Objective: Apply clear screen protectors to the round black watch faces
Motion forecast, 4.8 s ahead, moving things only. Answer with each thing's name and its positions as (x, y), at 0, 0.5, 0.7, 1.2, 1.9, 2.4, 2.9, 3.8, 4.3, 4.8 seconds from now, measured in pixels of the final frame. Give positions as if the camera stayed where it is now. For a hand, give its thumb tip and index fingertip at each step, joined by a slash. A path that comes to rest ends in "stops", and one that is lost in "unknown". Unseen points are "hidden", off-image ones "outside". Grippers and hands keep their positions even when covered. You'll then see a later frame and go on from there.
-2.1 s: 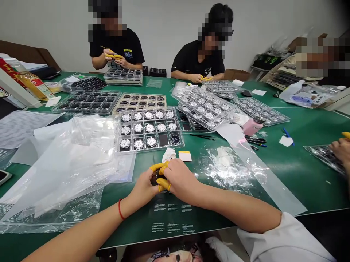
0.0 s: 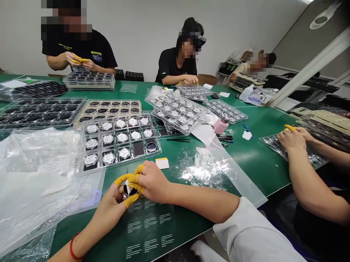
round black watch face: (130, 188) (128, 186) (130, 191) (122, 182) (122, 183) (133, 186) stops
small white wiping cloth: (130, 186) (125, 203) (127, 185) (137, 167) (132, 170) stops
clear sheet of printed screen protectors: (149, 227) (149, 227) (149, 227) (144, 215) (142, 214) (151, 211) (152, 213) stops
round printed screen protector: hidden hidden hidden hidden hidden (134, 179) (132, 188) stops
left hand: (141, 195)/(132, 178) (139, 199)/(130, 177) (142, 195)/(133, 179) (129, 187)/(120, 175) (131, 192)/(121, 176) (139, 194)/(134, 177) stops
right hand: (129, 189)/(133, 186) (128, 199)/(129, 195) (131, 187)/(133, 184) (142, 161)/(141, 160) (138, 179)/(136, 180) (137, 170)/(144, 172) (131, 183)/(138, 184) (134, 180)/(138, 182) (135, 181)/(138, 182) (168, 169)/(167, 161)

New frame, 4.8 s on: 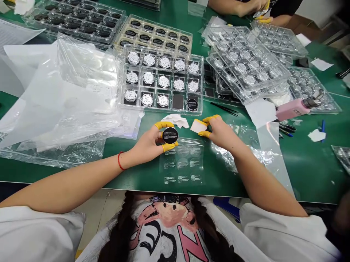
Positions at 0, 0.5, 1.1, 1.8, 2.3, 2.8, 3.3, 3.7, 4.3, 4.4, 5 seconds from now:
round black watch face: (170, 135) (170, 135) (171, 136) (173, 139) (170, 137) (169, 130) (173, 133) (178, 101) stops
round black watch face: (179, 84) (179, 84) (179, 84) (179, 84) (179, 84) (179, 84) (179, 84) (179, 84) (178, 103) (178, 106) (176, 130)
white and yellow squeegee card: (199, 127) (175, 137) (173, 145) (178, 127) (175, 136) (203, 119) (216, 126) stops
clear sheet of printed screen protectors: (182, 164) (182, 167) (182, 169) (183, 169) (184, 170) (184, 169) (178, 174) (176, 175) stops
round printed screen protector: (170, 135) (170, 135) (171, 136) (173, 139) (171, 135) (169, 130) (173, 133) hidden hidden hidden (182, 100)
left hand: (176, 145)/(173, 128) (178, 146)/(174, 129) (172, 147)/(174, 128) (178, 149)/(176, 130) (180, 146)/(174, 129) (181, 140)/(168, 123) (184, 146)/(174, 122) (180, 137)/(174, 127) (180, 137)/(175, 130) (180, 137)/(174, 130) (179, 143)/(169, 115)
right hand: (200, 132)/(202, 124) (177, 141)/(174, 140) (181, 144)/(178, 145) (183, 131)/(180, 132) (182, 136)/(175, 136) (202, 118)/(196, 112) (173, 131)/(167, 120) (180, 96)/(177, 94) (170, 87)/(174, 80) (169, 86)/(174, 79) (175, 132)/(168, 129)

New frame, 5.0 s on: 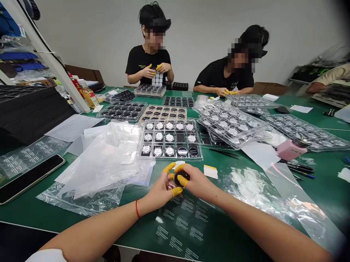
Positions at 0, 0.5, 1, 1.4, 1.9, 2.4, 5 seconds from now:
round black watch face: (182, 177) (178, 184) (179, 185) (178, 187) (180, 190) (181, 192) (175, 180)
clear sheet of printed screen protectors: (183, 226) (180, 227) (180, 228) (182, 225) (179, 227) (182, 227) (167, 227)
left hand: (185, 189)/(175, 163) (187, 194)/(185, 173) (187, 188)/(187, 177) (188, 202)/(186, 182) (187, 207)/(184, 186) (186, 209)/(186, 188) (185, 203)/(184, 179)
right hand: (181, 179)/(175, 176) (179, 182)/(177, 180) (182, 193)/(181, 192) (185, 191)/(184, 195) (200, 184)/(197, 188) (211, 182)/(208, 189) unknown

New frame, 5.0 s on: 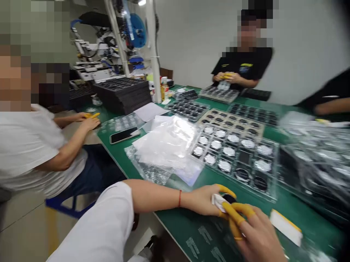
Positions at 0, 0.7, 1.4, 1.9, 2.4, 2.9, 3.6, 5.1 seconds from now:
round black watch face: (227, 199) (226, 204) (235, 211) (226, 193) (223, 181) (215, 173) (218, 175) (228, 186)
small white wiping cloth: hidden (218, 201) (230, 197) (216, 197) (246, 189) (248, 191) (244, 191) (244, 189)
clear sheet of printed screen protectors: (208, 240) (225, 257) (232, 260) (224, 246) (231, 231) (237, 215) (232, 213) (244, 222)
left hand: (236, 235)/(241, 207) (244, 233)/(238, 206) (247, 233)/(239, 206) (238, 215)/(228, 187) (241, 196)/(221, 173) (228, 185)/(213, 164) (233, 190)/(218, 166) (237, 205)/(228, 178)

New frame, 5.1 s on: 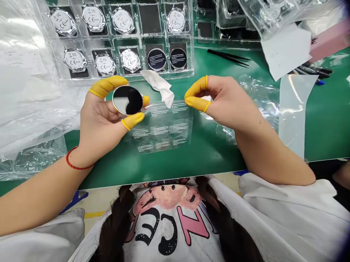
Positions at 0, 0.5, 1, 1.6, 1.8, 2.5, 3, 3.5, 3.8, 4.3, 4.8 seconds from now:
round black watch face: (127, 100) (158, 122) (160, 122) (158, 122) (159, 123) (159, 123) (158, 123) (157, 119) (158, 118) (155, 120) (151, 115)
white and yellow squeegee card: (202, 89) (202, 89) (202, 89) (202, 89) (202, 89) (202, 89) (202, 89) (204, 92) (168, 111) (153, 107) (148, 125)
clear sheet of printed screen protectors: (161, 127) (177, 144) (177, 146) (176, 147) (176, 147) (176, 147) (176, 148) (176, 144) (175, 146) (173, 151) (170, 149)
round printed screen protector: (179, 106) (156, 127) (152, 127) (151, 126) (151, 127) (153, 126) (152, 125) (152, 121) (152, 121) (151, 122) (148, 116)
left hand: (146, 117)/(124, 85) (165, 141)/(157, 111) (165, 141)/(157, 112) (165, 141)/(157, 113) (165, 140)/(156, 112) (165, 141)/(156, 112) (165, 141)/(156, 112) (162, 137)/(154, 110) (161, 136)/(154, 110) (165, 138)/(156, 111) (166, 138)/(153, 106)
right hand: (183, 102)/(187, 102) (160, 113)/(167, 121) (146, 117)/(158, 119) (147, 119)/(159, 120) (147, 120)/(159, 120) (147, 119)/(159, 121) (149, 117)/(158, 119) (196, 103)/(206, 92) (168, 117)/(172, 112) (154, 113)/(160, 112) (162, 122)/(153, 122)

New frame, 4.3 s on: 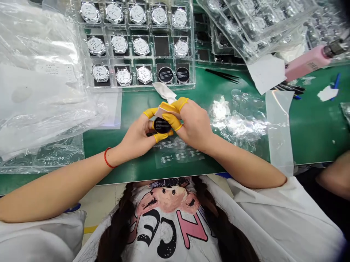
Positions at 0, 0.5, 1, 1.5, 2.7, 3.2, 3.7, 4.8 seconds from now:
round black watch face: (162, 124) (159, 119) (157, 118) (160, 118) hidden (161, 46) stops
round black watch face: (141, 47) (141, 47) (141, 47) (141, 47) (142, 42) (159, 118) (155, 120) (155, 122)
white and yellow squeegee card: (166, 111) (161, 124) (162, 133) (198, 101) hidden (202, 100) stops
clear sheet of printed screen protectors: (178, 151) (175, 150) (172, 151) (172, 148) (161, 146) (161, 146) (161, 146) (166, 157)
round printed screen protector: (162, 124) (160, 118) (159, 117) (158, 117) hidden hidden hidden hidden
left hand: (174, 137)/(166, 115) (175, 136)/(163, 110) (173, 135)/(160, 108) (169, 129)/(160, 106) (159, 114)/(148, 100) unknown
right hand: (166, 116)/(169, 115) (173, 122)/(164, 123) (172, 130)/(166, 131) (192, 96)/(190, 92) (147, 48)/(141, 38) (164, 110)/(165, 124) (155, 116)/(157, 117) (226, 118)/(215, 120)

